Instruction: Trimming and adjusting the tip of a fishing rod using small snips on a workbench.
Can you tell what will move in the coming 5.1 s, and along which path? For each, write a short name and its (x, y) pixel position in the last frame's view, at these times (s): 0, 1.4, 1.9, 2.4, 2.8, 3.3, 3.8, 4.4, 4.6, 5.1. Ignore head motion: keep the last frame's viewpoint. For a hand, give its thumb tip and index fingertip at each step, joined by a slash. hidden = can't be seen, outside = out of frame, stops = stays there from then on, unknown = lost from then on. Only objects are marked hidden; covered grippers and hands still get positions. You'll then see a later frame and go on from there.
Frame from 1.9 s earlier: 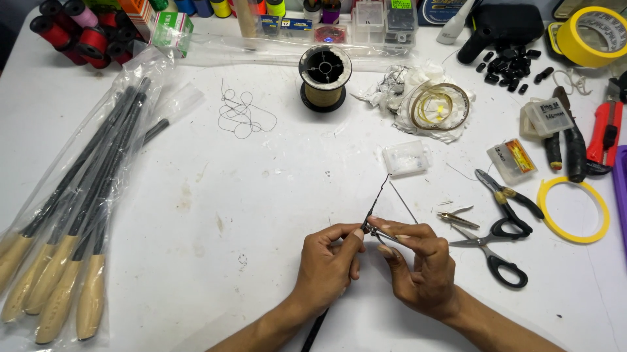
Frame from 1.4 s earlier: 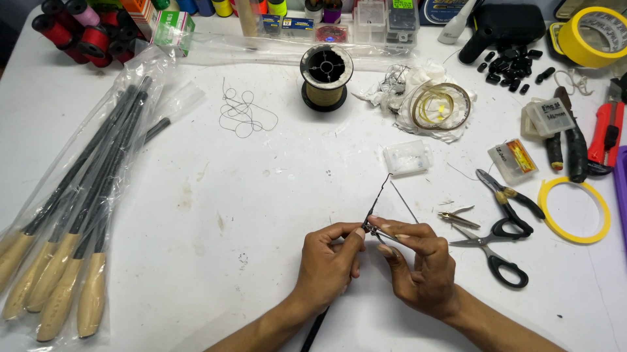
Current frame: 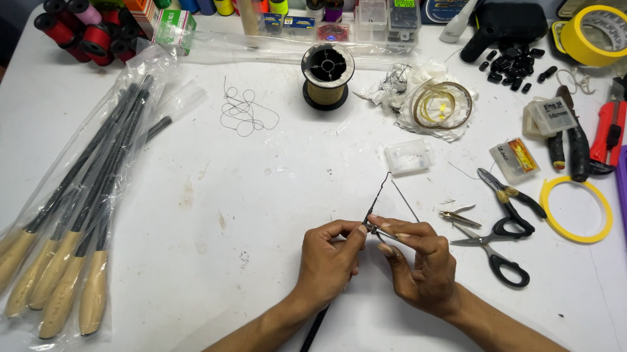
right hand: (384, 248)/(402, 240) (393, 248)/(416, 236) (390, 253)/(412, 242) (387, 250)/(406, 239) (388, 250)/(404, 240) (389, 250)/(405, 240) (387, 250)/(404, 240) (387, 250)/(404, 242) (386, 250)/(405, 242) (390, 251)/(412, 239)

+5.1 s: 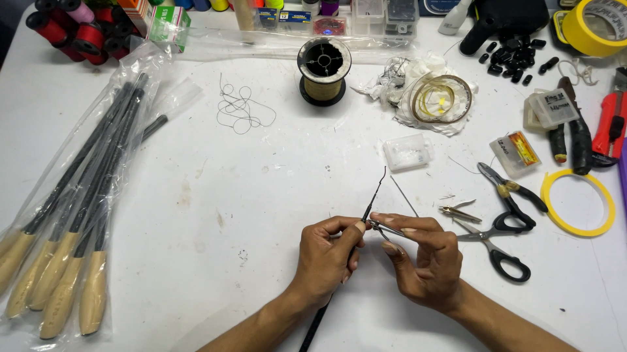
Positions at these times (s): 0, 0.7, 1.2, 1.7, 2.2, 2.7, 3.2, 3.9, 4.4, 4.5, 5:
thin black fishing rod: (345, 264) (345, 264) (344, 264) (342, 264) (328, 257) (327, 253) stops
metal nail clipper snips: (389, 229) (385, 229) (384, 229) (389, 227) (370, 260) (365, 246) stops
left hand: (363, 224)/(371, 233) (363, 224)/(369, 234) (363, 224)/(370, 234) (361, 223)/(371, 228) (344, 213)/(354, 222) (342, 213)/(352, 220) stops
right hand: (389, 247)/(410, 235) (386, 247)/(404, 237) (385, 246)/(405, 236) (390, 245)/(411, 229) (362, 258)/(373, 242) (367, 237)/(375, 245) (363, 238)/(370, 244) stops

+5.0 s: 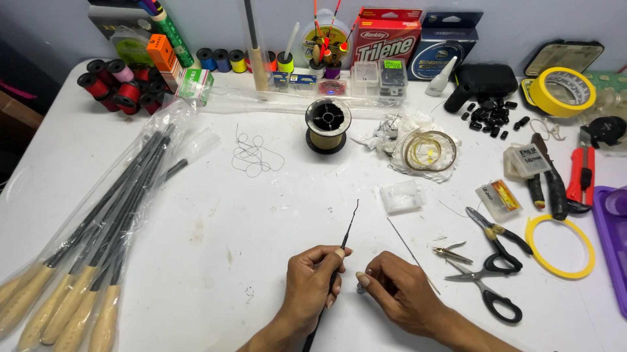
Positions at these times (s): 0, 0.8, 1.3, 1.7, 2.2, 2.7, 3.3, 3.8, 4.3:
thin black fishing rod: (330, 287) (331, 289) (331, 290) (332, 290) (334, 290) (337, 292) (349, 306) (350, 308) (326, 293)
metal nail clipper snips: (362, 286) (365, 284) (365, 284) (365, 283) (380, 282) (389, 271) (396, 272) hidden hidden
left hand: (341, 251)/(351, 259) (345, 251)/(353, 259) (345, 250)/(355, 260) (345, 251)/(356, 259) (347, 255)/(355, 265) (352, 257)/(354, 242) (366, 273)/(369, 263) (366, 278)/(369, 273) (339, 243)/(348, 252)
right hand: (363, 277)/(371, 283) (364, 275)/(372, 283) (365, 275)/(372, 281) (365, 275)/(373, 281) (379, 268)/(383, 280) (389, 258)/(384, 243) (385, 243)/(372, 251) (378, 244)/(381, 258) (345, 228)/(345, 238)

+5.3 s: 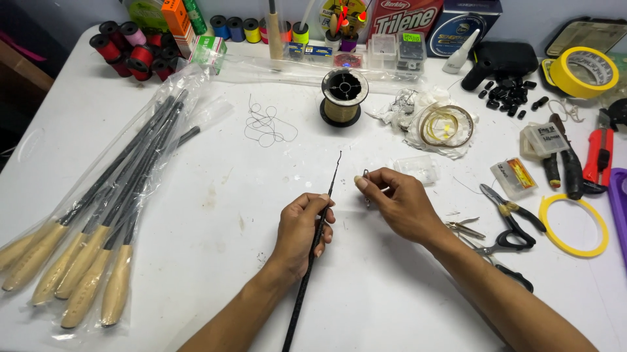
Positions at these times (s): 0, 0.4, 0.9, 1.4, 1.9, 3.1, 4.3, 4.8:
metal nail clipper snips: (367, 190) (362, 175) (360, 176) stops
right hand: (358, 182)/(359, 188) (360, 180)/(368, 162) (356, 185)/(365, 173) stops

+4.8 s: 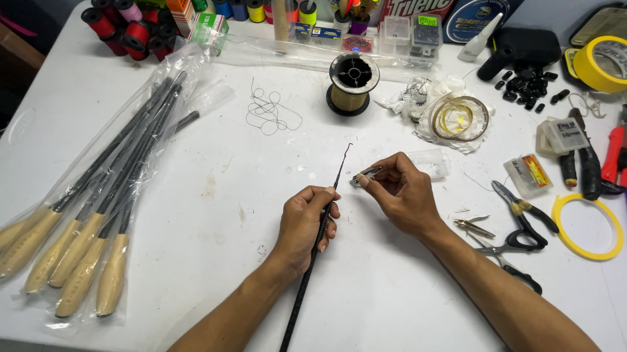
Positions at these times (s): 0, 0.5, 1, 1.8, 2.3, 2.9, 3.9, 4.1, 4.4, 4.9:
thin black fishing rod: (318, 239) (319, 239) (319, 239) (326, 243) (350, 256) stops
metal nail clipper snips: (367, 175) (365, 175) (366, 176) (429, 152) (460, 170) stops
left hand: (331, 190)/(338, 199) (331, 190)/(338, 199) (331, 190)/(338, 199) (340, 193)/(347, 202) (370, 211)/(375, 220) stops
right hand: (363, 181)/(373, 170) (361, 185)/(370, 171) (363, 183)/(371, 171) (428, 156)/(442, 143) (457, 175)/(472, 172) (452, 172)/(466, 169) stops

